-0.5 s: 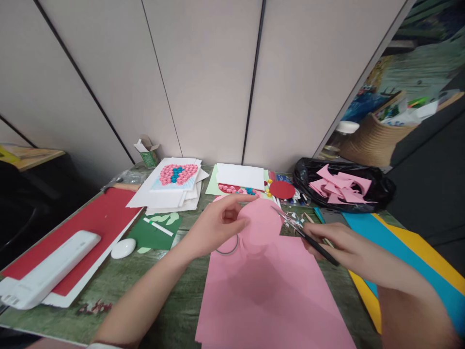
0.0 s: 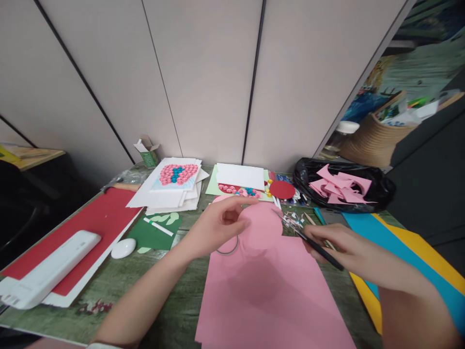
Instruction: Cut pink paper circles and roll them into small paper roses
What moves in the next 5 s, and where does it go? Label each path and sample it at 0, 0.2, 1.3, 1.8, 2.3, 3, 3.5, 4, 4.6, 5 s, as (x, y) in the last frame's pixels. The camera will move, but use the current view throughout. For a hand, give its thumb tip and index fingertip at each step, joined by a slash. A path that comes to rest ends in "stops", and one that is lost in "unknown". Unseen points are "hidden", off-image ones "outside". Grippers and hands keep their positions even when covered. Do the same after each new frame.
pink paper circle: (261, 226) (263, 232) (257, 240) (258, 212) (260, 220) (259, 218) (258, 217) (260, 225) stops
left hand: (246, 222)/(258, 204) (248, 226)/(261, 210) (246, 231)/(261, 220) (254, 217)/(250, 188) (255, 224)/(258, 196) (253, 223)/(256, 194) (250, 221)/(253, 194) (251, 226)/(257, 200) stops
right hand: (312, 246)/(320, 255) (310, 248)/(314, 255) (314, 255)/(316, 261) (303, 239)/(309, 250) (303, 242)/(308, 252) (305, 242)/(313, 253) unknown

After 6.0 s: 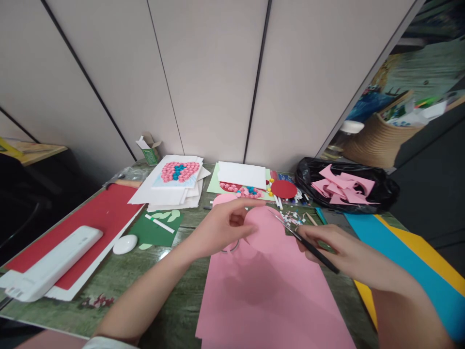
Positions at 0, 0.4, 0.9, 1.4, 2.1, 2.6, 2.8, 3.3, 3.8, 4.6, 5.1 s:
pink paper circle: (264, 230) (263, 231) (261, 236) (261, 209) (262, 214) (261, 215) (260, 216) (258, 220) (258, 211) (261, 216) (259, 218)
black-handled scissors: (304, 242) (305, 243) (305, 247) (299, 228) (300, 232) stops
left hand: (255, 227)/(265, 206) (254, 228)/(266, 207) (251, 231)/(267, 214) (258, 215)/(249, 185) (259, 219)/(259, 192) (257, 220)/(260, 192) (255, 221)/(261, 194) (252, 222)/(261, 196) (259, 217)/(253, 187) (257, 222)/(261, 194) (255, 223)/(262, 195)
right hand: (302, 246)/(311, 257) (304, 248)/(314, 259) (307, 252)/(313, 261) (299, 236)/(302, 246) (295, 238)/(302, 248) (300, 240)/(308, 251) (303, 241)/(314, 253) (307, 242)/(318, 256) (300, 238)/(312, 251) (299, 240)/(309, 251) (302, 241)/(312, 255)

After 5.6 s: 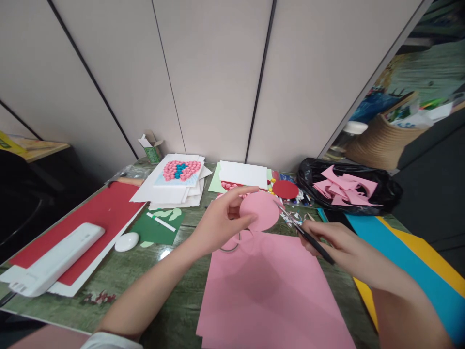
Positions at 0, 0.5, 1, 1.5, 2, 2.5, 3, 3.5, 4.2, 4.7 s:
pink paper circle: (259, 211) (259, 215) (262, 225) (262, 222) (260, 221) (260, 219) (263, 228) (260, 229) (257, 203) (259, 209)
black-handled scissors: (303, 233) (306, 236) (305, 240) (305, 239) (307, 239) (307, 239) (306, 244) (305, 245) (293, 228) (294, 232)
left hand: (254, 218)/(259, 192) (254, 219)/(260, 195) (255, 228)/(268, 205) (255, 224)/(265, 200) (251, 222)/(261, 199) (252, 218)/(260, 199) (254, 226)/(266, 209) (251, 227)/(267, 212) (257, 209)/(251, 182) (259, 216)/(259, 189)
right hand: (307, 241)/(319, 253) (308, 242)/(323, 256) (303, 247)/(310, 256) (306, 247)/(319, 258) (311, 248)/(318, 257) (311, 247)/(327, 259) (304, 248)/(319, 260) (307, 250)/(316, 260) (293, 236)/(297, 246) (290, 237)/(295, 246)

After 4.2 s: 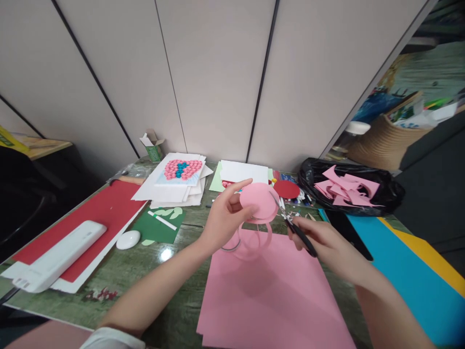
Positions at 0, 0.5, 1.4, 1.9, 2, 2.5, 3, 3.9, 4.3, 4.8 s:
pink paper circle: (259, 203) (261, 209) (258, 212) (258, 209) (258, 208) (260, 211) (262, 217) (257, 226) (260, 204) (262, 209)
black-handled scissors: (294, 228) (296, 232) (297, 233) (297, 230) (298, 230) (298, 232) (299, 236) (301, 241) (297, 229) (300, 232)
left hand: (258, 208)/(253, 181) (261, 215)/(260, 188) (254, 218)/(260, 190) (253, 214)/(257, 187) (253, 212)/(256, 186) (254, 216)/(259, 191) (255, 221)/(263, 197) (249, 225)/(266, 206) (258, 213)/(255, 182) (260, 218)/(262, 190)
right hand: (295, 235)/(298, 245) (291, 237)/(296, 246) (296, 239)/(306, 252) (298, 238)/(309, 252) (298, 238)/(310, 251) (296, 240)/(308, 251) (295, 242)/(300, 250) (303, 248)/(312, 258) (297, 238)/(304, 249) (295, 239)/(298, 247)

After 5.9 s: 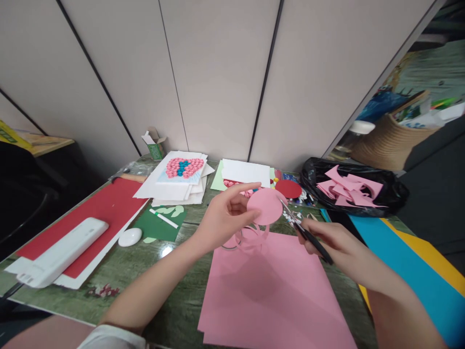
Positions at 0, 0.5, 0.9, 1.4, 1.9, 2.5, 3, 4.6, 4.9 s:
pink paper circle: (264, 207) (264, 207) (268, 216) (267, 216) (266, 216) (263, 215) (262, 202) (264, 214) (262, 216)
left hand: (259, 213)/(261, 187) (257, 212)/(262, 190) (260, 220)/(268, 200) (260, 221)/(267, 198) (258, 217)/(266, 195) (255, 214)/(263, 194) (260, 210)/(253, 178) (258, 219)/(265, 197) (256, 221)/(266, 200)
right hand: (302, 239)/(309, 250) (306, 241)/(318, 253) (304, 243)/(307, 253) (304, 243)/(309, 253) (306, 244)/(317, 256) (311, 243)/(324, 257) (303, 239)/(306, 248) (308, 243)/(322, 255) (312, 248)/(323, 259)

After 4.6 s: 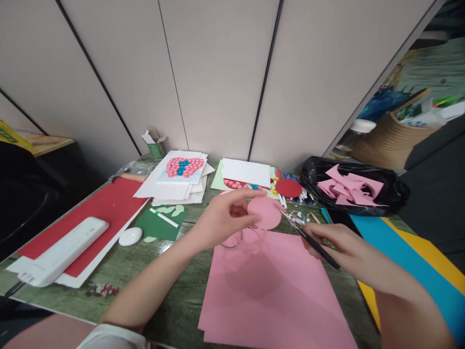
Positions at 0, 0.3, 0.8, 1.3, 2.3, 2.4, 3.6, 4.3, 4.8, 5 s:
pink paper circle: (264, 213) (262, 215) (259, 202) (262, 207) (259, 209) (259, 210) (264, 207) (263, 209) (261, 213) (262, 208)
black-handled scissors: (306, 237) (307, 238) (299, 232) (294, 233) (297, 234) (297, 234) (298, 233) (301, 234) stops
left hand: (258, 218)/(265, 196) (256, 220)/(267, 199) (259, 207)/(256, 184) (261, 213)/(263, 190) (256, 215)/(265, 193) (256, 215)/(265, 195) (266, 216)/(264, 191) (260, 218)/(266, 191) (258, 220)/(269, 197) (259, 218)/(267, 190)
right hand: (308, 242)/(322, 254) (312, 247)/(324, 258) (296, 239)/(306, 252) (296, 240)/(298, 246) (297, 240)/(308, 252) (299, 240)/(309, 253) (291, 237)/(297, 245) (298, 239)/(306, 250) (303, 241)/(316, 256) (302, 241)/(315, 255)

